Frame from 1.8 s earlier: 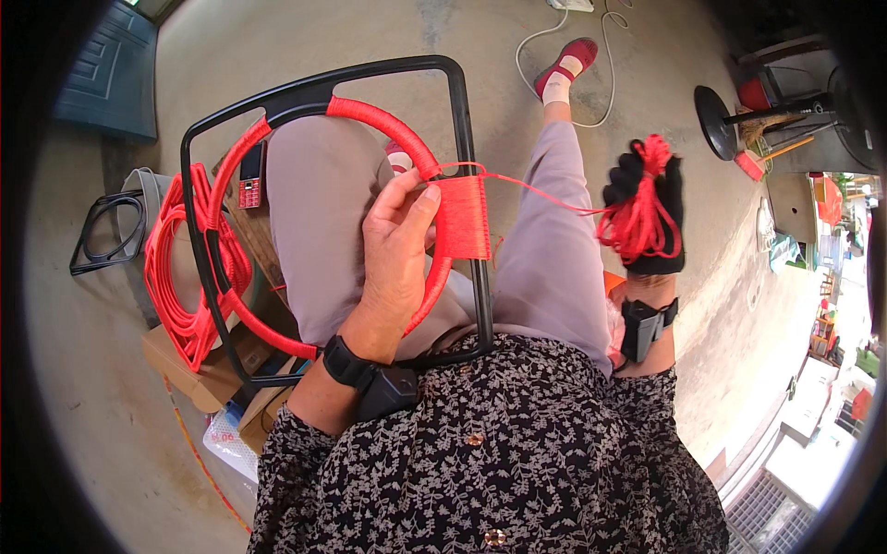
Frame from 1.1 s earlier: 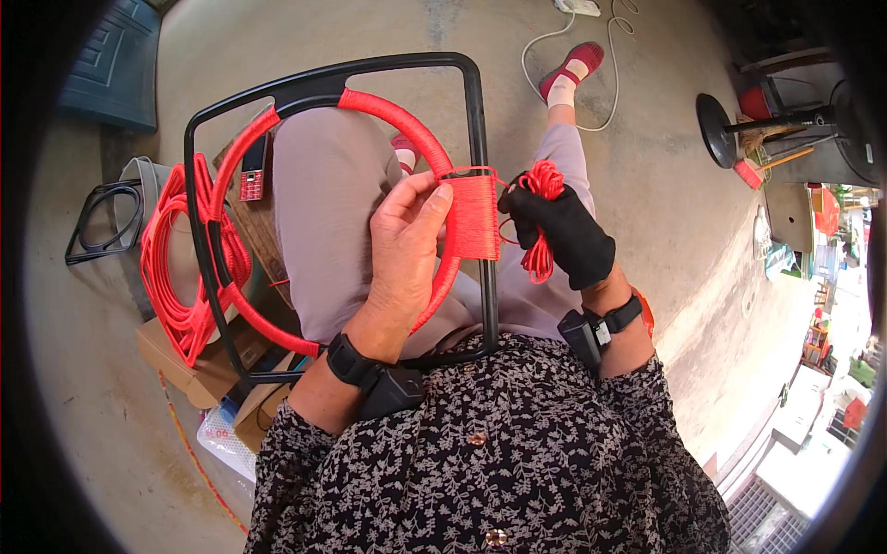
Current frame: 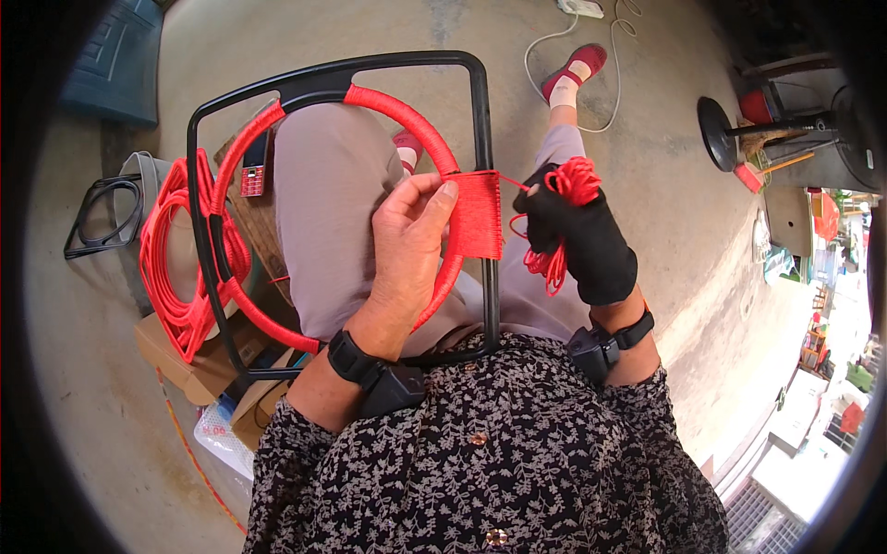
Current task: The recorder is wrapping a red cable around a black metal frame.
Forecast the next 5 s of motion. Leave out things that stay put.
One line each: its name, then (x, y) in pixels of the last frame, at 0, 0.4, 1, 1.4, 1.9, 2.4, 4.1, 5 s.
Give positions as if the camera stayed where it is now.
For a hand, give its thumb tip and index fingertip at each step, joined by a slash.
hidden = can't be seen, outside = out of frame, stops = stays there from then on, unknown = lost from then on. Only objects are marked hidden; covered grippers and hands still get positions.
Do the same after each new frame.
right hand: (527, 192)/(522, 203) (558, 185)/(547, 196) (575, 181)/(559, 203) (583, 173)/(564, 187) (577, 176)/(562, 195) (572, 173)/(559, 191) (566, 174)/(554, 194) (562, 175)/(551, 194)

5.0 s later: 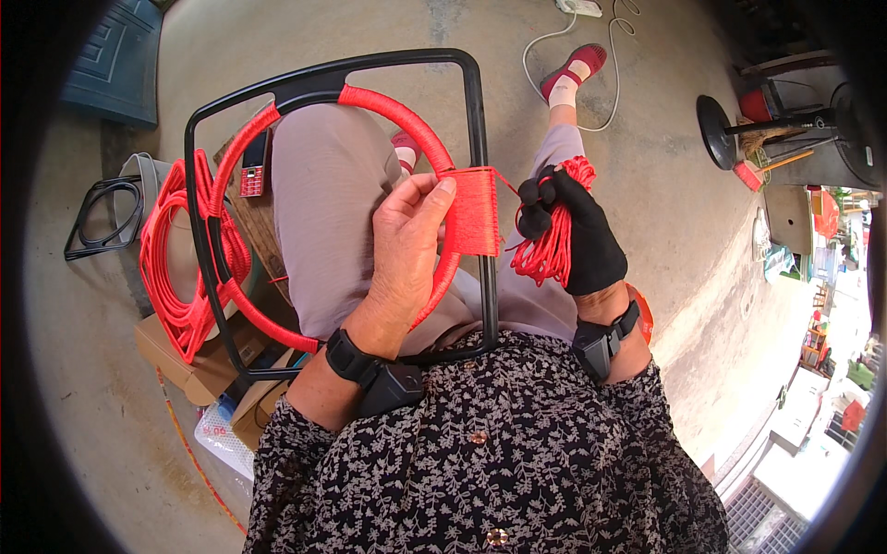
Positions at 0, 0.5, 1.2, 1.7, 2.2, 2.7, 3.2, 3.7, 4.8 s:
black metal frame with red-wrapped ring: (341, 219) (340, 218) (342, 220) (346, 219) (346, 222) (349, 218) (351, 217) (337, 229) (371, 218)
bundle of red cord: (556, 223) (562, 215) (571, 203) (528, 184) (521, 200) (538, 198) (556, 204) (653, 223) (454, 213)
left hand: (445, 179)/(454, 181) (446, 180)/(456, 180) (444, 185)/(448, 181) (450, 188)/(444, 182) (458, 198)/(447, 192) (445, 183)/(453, 187) (486, 199)/(487, 190) (469, 216)/(479, 207) (465, 213)/(474, 193)

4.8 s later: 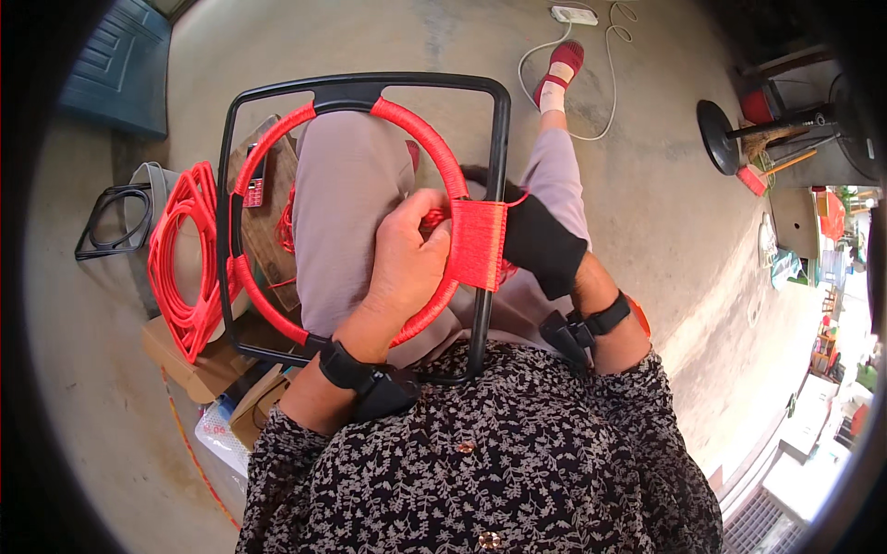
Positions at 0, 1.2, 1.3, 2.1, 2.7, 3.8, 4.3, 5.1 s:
black metal frame with red-wrapped ring: (358, 227) (351, 224) (351, 225) (350, 226) (352, 225) (337, 230) (351, 223) (345, 225)
bundle of red cord: (438, 222) (516, 221) (516, 222) (510, 231) (541, 235) (614, 251) (564, 152) (478, 175)
left hand: (447, 222)/(456, 202) (454, 212)/(448, 205) (454, 211)/(448, 205) (443, 204)/(443, 197) (444, 199)/(451, 195) (443, 199)/(465, 205) (400, 166)/(441, 165) (441, 198)/(451, 187)
right hand: (469, 226)/(466, 176) (484, 198)/(484, 200) (484, 195)/(483, 200) (480, 199)/(478, 206) (518, 211)/(512, 216) (630, 239)/(614, 241) (570, 160)/(568, 135) (534, 187)/(515, 169)

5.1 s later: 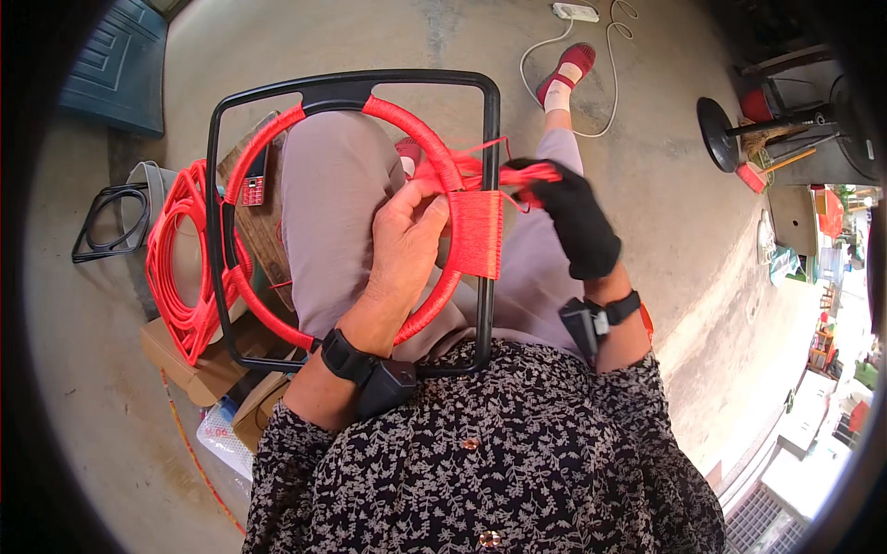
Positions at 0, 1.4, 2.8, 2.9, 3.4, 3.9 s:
bundle of red cord: (485, 173) (521, 198) (514, 200) stops
left hand: (448, 196)/(458, 185) (445, 189)/(448, 184) (442, 195)/(432, 178) (441, 196)/(435, 181) (434, 195)/(437, 189) (435, 194)/(438, 189)
right hand: (542, 185)/(521, 167) (499, 178)/(494, 178) (492, 178)/(488, 184) (491, 179)/(488, 185) (486, 186)/(487, 189) (486, 188)/(485, 188)

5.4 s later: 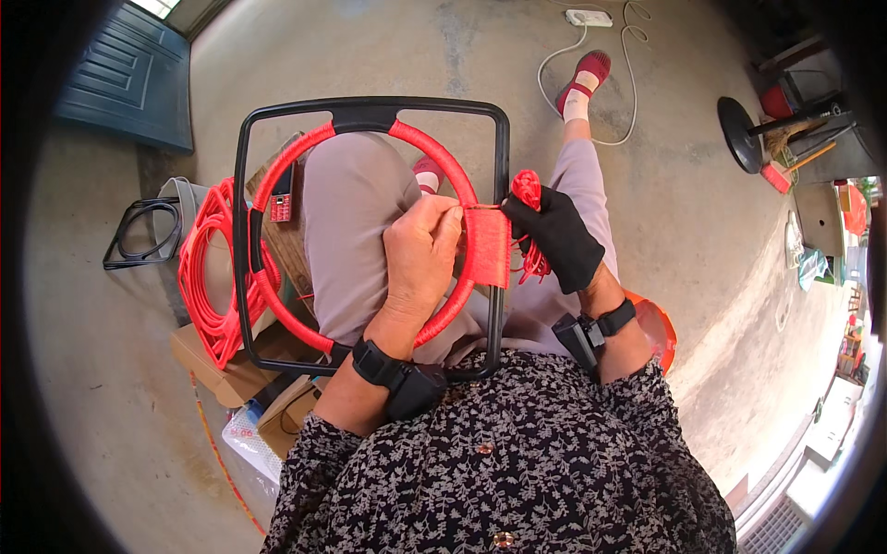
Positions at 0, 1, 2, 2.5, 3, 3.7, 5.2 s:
black metal frame with red-wrapped ring: (370, 237) (369, 241) (365, 239) (367, 238) (366, 238) (368, 237) (349, 229)
bundle of red cord: (528, 219) (525, 220) (523, 217) (553, 230) (572, 221) (581, 227) (575, 258)
left hand: (456, 213)/(456, 210) (462, 222)/(452, 202) (452, 214)/(454, 213) (458, 210)/(464, 212) (463, 213)/(471, 215) (500, 230)/(507, 236) (330, 180)/(375, 172)
right hand: (504, 201)/(503, 209) (502, 200)/(501, 208) (498, 203)/(496, 205) (535, 214)/(528, 217) (588, 175)/(585, 192) (590, 182)/(594, 208) (565, 229)/(545, 241)

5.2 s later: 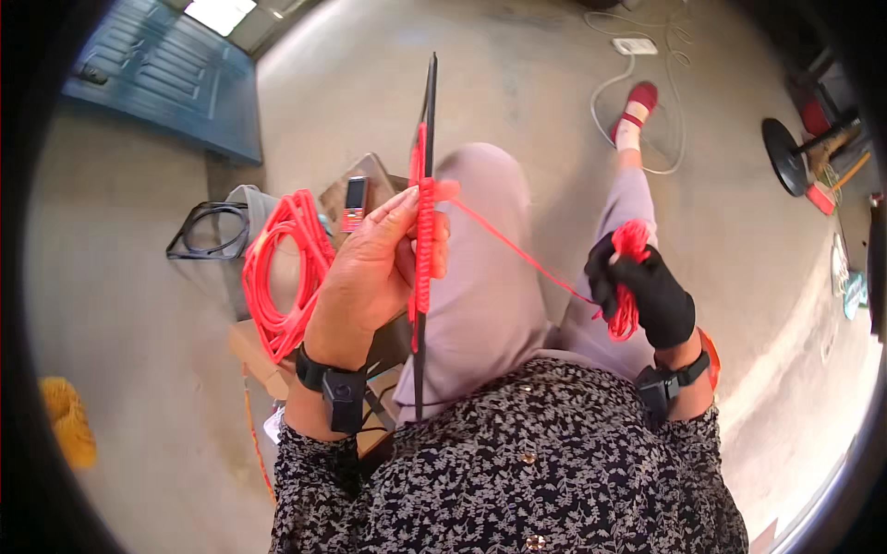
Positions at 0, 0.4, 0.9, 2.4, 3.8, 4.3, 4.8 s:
black metal frame with red-wrapped ring: (423, 238) (285, 117) (458, 197) (502, 207) (524, 215) (538, 220) (514, 217)
bundle of red cord: (626, 277) (624, 301) (592, 259) (512, 277) (528, 273) (564, 256) (534, 273)
left hand: (408, 193)/(447, 190) (159, 212)/(327, 106) (294, 237)/(474, 181) (425, 250)/(470, 228) (475, 263)/(504, 227) (486, 269)/(516, 237) (449, 249)/(494, 231)
right hand: (618, 248)/(599, 260) (583, 307)/(571, 304) (533, 276)/(531, 251) (511, 259)/(475, 215) (510, 269)/(504, 234) (531, 257)/(542, 218) (526, 273)/(506, 222)

